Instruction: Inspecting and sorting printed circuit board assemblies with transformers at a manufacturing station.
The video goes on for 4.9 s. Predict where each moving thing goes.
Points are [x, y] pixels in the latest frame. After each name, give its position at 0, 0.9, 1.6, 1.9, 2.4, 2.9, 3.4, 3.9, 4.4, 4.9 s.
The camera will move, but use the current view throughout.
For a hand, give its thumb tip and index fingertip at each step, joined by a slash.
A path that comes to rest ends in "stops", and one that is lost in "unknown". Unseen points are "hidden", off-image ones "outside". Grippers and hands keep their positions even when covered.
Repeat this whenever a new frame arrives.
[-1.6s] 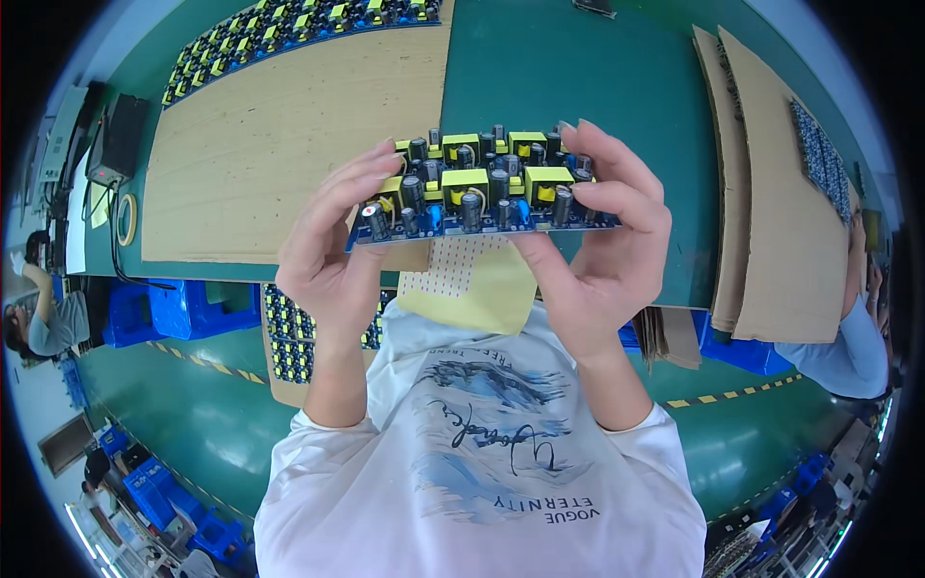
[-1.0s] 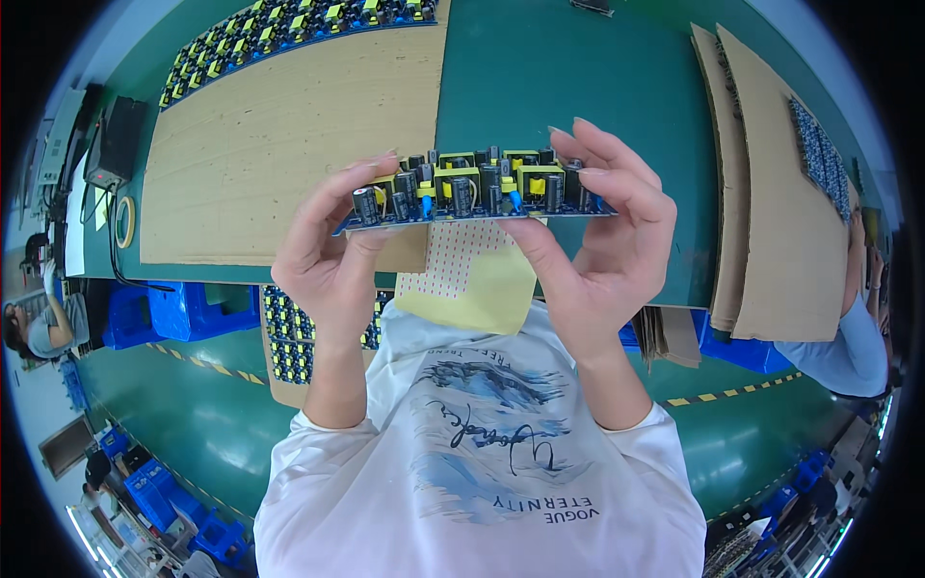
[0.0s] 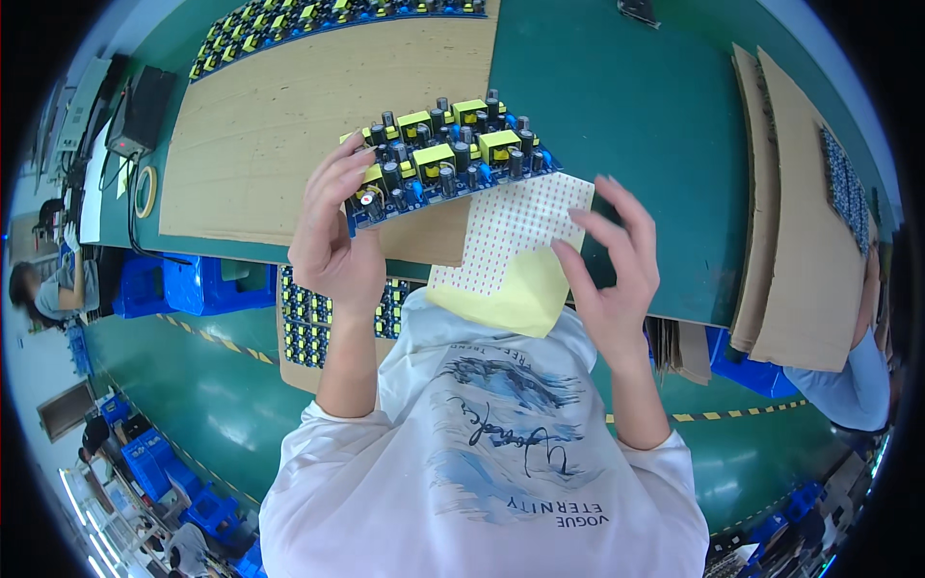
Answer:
blue circuit board panel with yellow transformers: [445, 162] [456, 174] [438, 214] [442, 206] [439, 162] [436, 162] [429, 144] [430, 147] [437, 169] [412, 163]
left hand: [384, 188]/[363, 165] [370, 185]/[354, 161] [391, 306]/[359, 329] [386, 262]/[334, 267] [362, 180]/[333, 150] [361, 179]/[336, 150] [372, 165]/[344, 139] [380, 167]/[353, 140] [396, 184]/[375, 155] [408, 193]/[396, 173]
right hand: [564, 246]/[585, 210] [515, 305]/[519, 277] [506, 304]/[513, 285] [506, 296]/[510, 277] [507, 294]/[506, 269] unknown

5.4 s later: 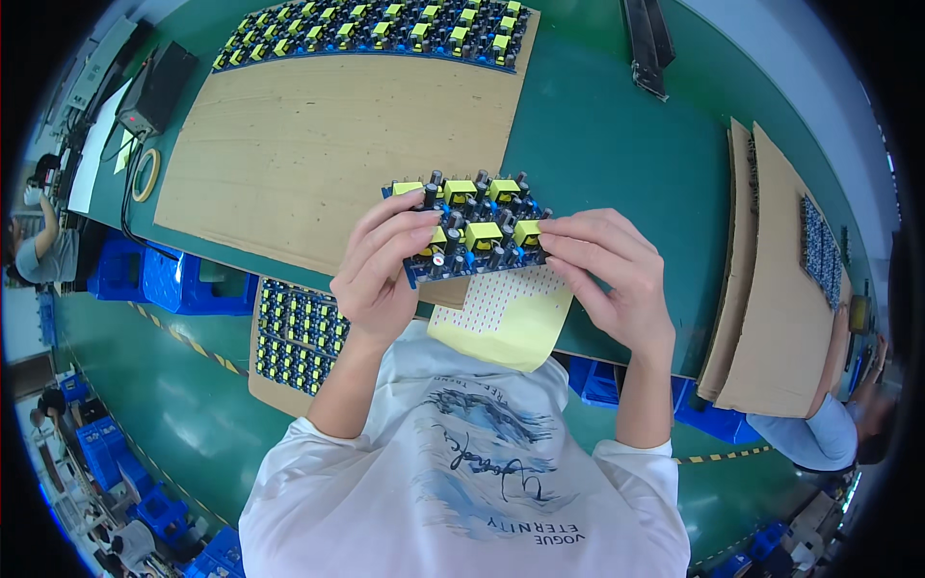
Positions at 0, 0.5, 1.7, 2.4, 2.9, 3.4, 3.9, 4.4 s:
blue circuit board panel with yellow transformers: [468, 225] [495, 233] [289, 420] [373, 356] stops
blue circuit board panel with yellow transformers: [811, 236] [811, 236] [811, 236] [811, 236] [811, 236] [811, 236] [796, 212] [759, 190]
left hand: [422, 237]/[427, 225] [404, 266]/[390, 237] [359, 394]/[356, 397] [365, 408]/[379, 409] [333, 402]/[333, 408] [162, 282]/[154, 266] [534, 152]/[560, 159] [610, 166]/[646, 134]
right hand: [557, 263]/[552, 241] [538, 252]/[526, 216] [467, 275]/[437, 265] [595, 223]/[580, 205] [577, 211]/[564, 198] [695, 230]/[705, 208] [767, 221]/[795, 218] [762, 229]/[733, 174]

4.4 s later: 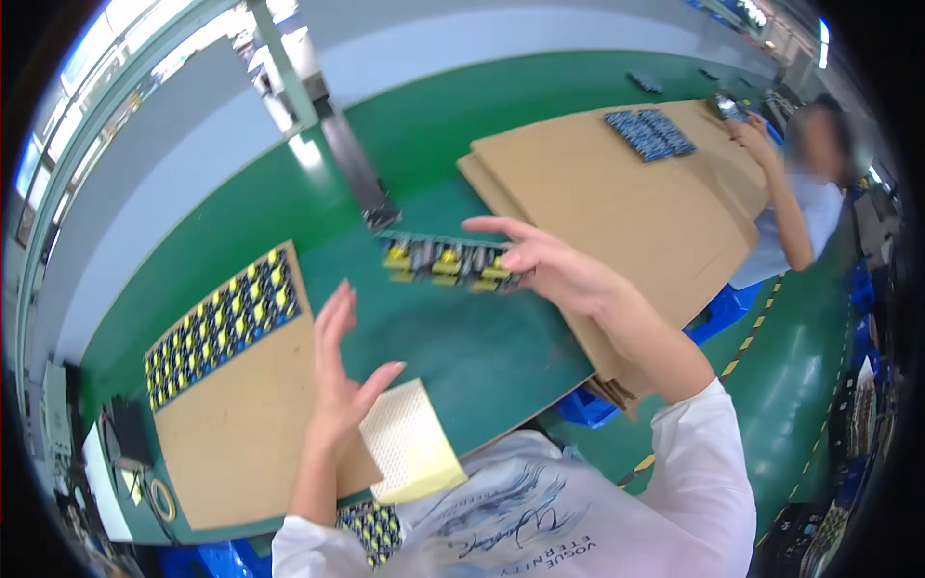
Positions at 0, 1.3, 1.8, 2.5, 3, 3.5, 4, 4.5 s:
blue circuit board panel with yellow transformers: [452, 262] [319, 312] [317, 320] [325, 325] stops
left hand: [379, 341]/[372, 307] [280, 358]/[289, 333] [287, 373]/[286, 343] [289, 377]/[286, 339] [299, 377]/[281, 340] [302, 365]/[290, 339] [318, 376]/[287, 345] [321, 377]/[284, 344]
right hand: [504, 262]/[471, 232] [427, 283]/[399, 270] [437, 280]/[406, 269] [459, 267]/[420, 263] [475, 260]/[424, 256] [461, 255]/[414, 264] [450, 259]/[403, 268] [461, 258]/[414, 260]

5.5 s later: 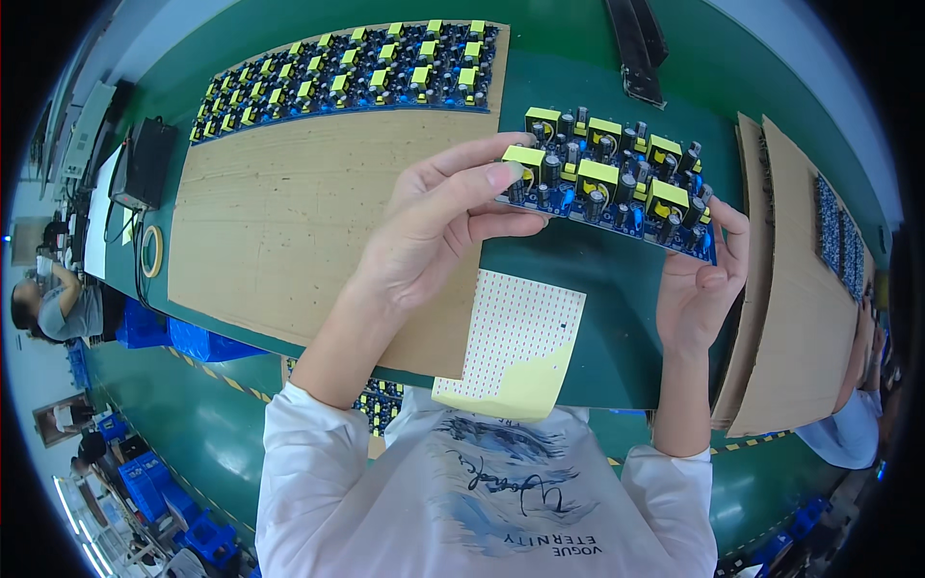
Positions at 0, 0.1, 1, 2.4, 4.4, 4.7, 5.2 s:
blue circuit board panel with yellow transformers: [610, 181] [609, 180] [604, 184] [672, 169] [593, 158] stops
left hand: [499, 167]/[521, 139] [497, 168]/[519, 140] [552, 256]/[540, 150] [544, 257]/[478, 84] [473, 137]/[501, 115] [469, 138]/[497, 118] [452, 134]/[490, 117]
right hand: [717, 280]/[707, 196] [719, 279]/[705, 194] [722, 225]/[680, 158] [725, 309]/[779, 204] [722, 213]/[676, 162] stops

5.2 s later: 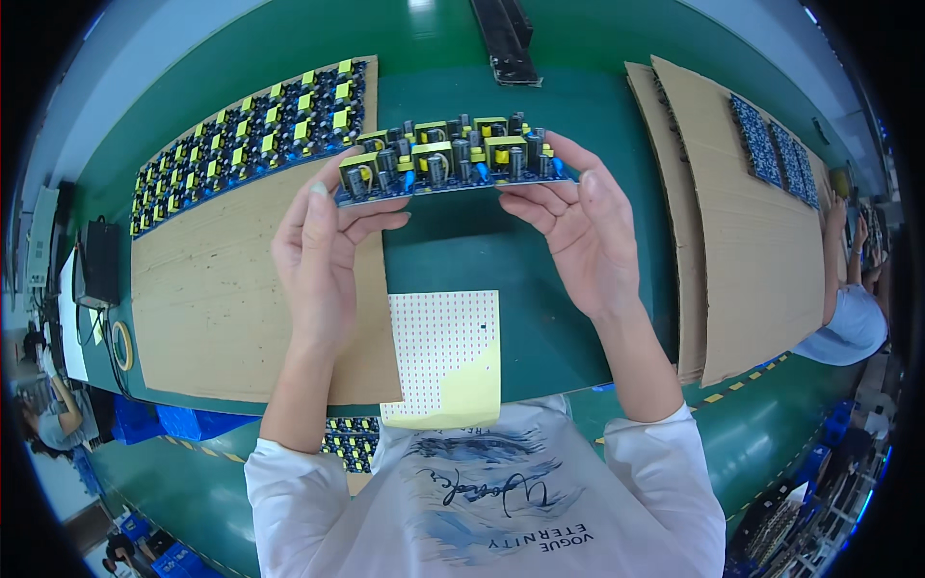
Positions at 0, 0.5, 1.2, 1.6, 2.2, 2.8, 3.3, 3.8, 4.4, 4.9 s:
left hand: [312, 185]/[356, 153] [308, 193]/[346, 151] [306, 226]/[306, 141] [315, 233]/[337, 137] [334, 272]/[336, 134] [342, 221]/[349, 135] [328, 215]/[348, 142] [293, 219]/[344, 142] [289, 197]/[350, 156] [291, 196]/[365, 151]
right hand: [597, 164]/[543, 135] [597, 184]/[547, 133] [599, 239]/[576, 114] [625, 214]/[571, 120] [648, 195]/[561, 131] [624, 171]/[551, 134] [604, 168]/[541, 132] [599, 179]/[536, 136] [586, 162]/[529, 153] [581, 166]/[530, 156]

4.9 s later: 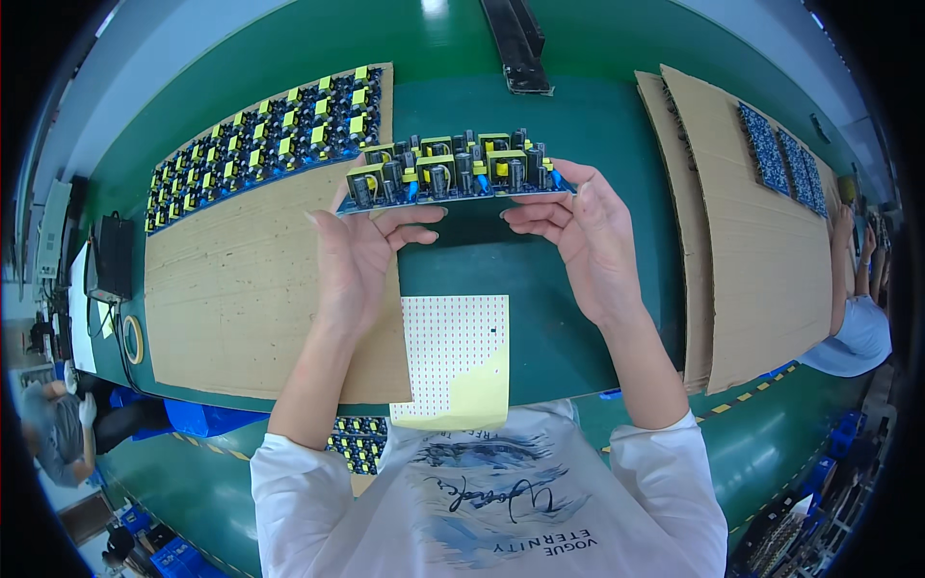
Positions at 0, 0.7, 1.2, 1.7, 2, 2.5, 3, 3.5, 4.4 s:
blue circuit board panel with yellow transformers: [452, 171] [418, 244] [449, 271] [473, 199] [464, 225] [482, 204] [492, 200] [490, 188] [473, 200]
left hand: [309, 199]/[381, 157] [300, 180]/[401, 159] [344, 170]/[427, 175] [398, 192]/[426, 181] [381, 193]/[412, 189] [362, 187]/[413, 182] [365, 191]/[400, 168] [367, 228]/[386, 157] [343, 304]/[357, 143]
right hand: [588, 175]/[540, 165] [549, 195]/[508, 181] [512, 244]/[479, 206] [541, 195]/[528, 172] [582, 170]/[530, 168] [574, 197]/[527, 166] [591, 195]/[549, 151] [619, 176]/[565, 150] [637, 254]/[554, 143]

